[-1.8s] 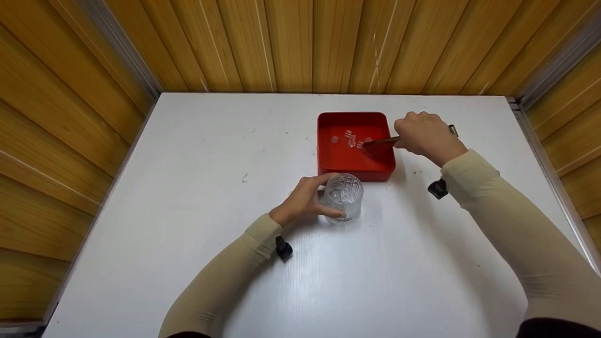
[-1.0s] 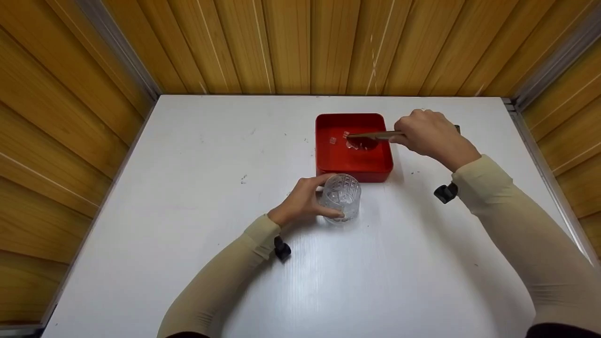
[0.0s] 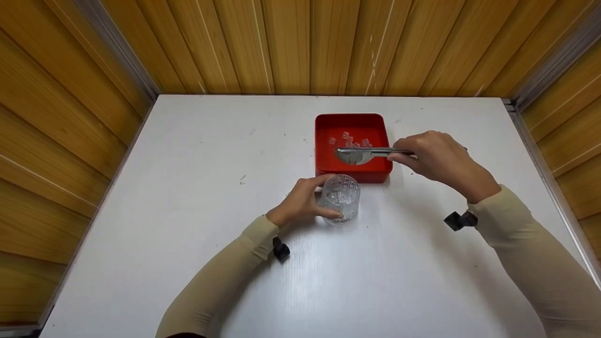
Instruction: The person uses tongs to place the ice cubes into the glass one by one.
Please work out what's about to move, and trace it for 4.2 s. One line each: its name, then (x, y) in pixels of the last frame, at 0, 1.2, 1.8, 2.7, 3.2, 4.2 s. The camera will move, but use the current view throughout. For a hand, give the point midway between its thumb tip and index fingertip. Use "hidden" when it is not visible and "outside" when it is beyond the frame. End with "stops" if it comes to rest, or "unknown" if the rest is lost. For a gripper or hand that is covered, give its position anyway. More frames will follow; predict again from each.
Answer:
metal tongs: (390, 151) (384, 175) (382, 177) (381, 177) (383, 167) (379, 134)
right hand: (398, 164) (395, 187) (393, 189) (389, 187) (391, 175) (385, 143)

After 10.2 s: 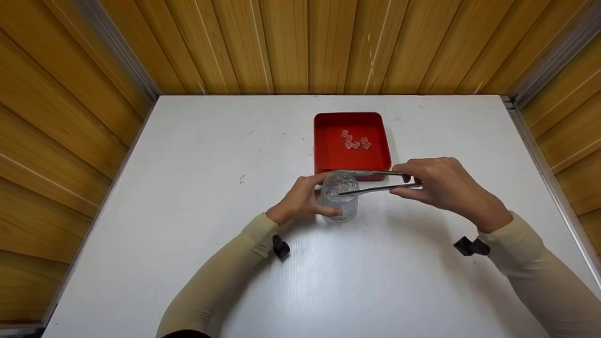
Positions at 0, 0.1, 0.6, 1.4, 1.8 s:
metal tongs: (390, 180) (390, 178) (395, 175) (395, 144) (389, 136)
right hand: (397, 188) (399, 187) (403, 182) (402, 151) (395, 143)

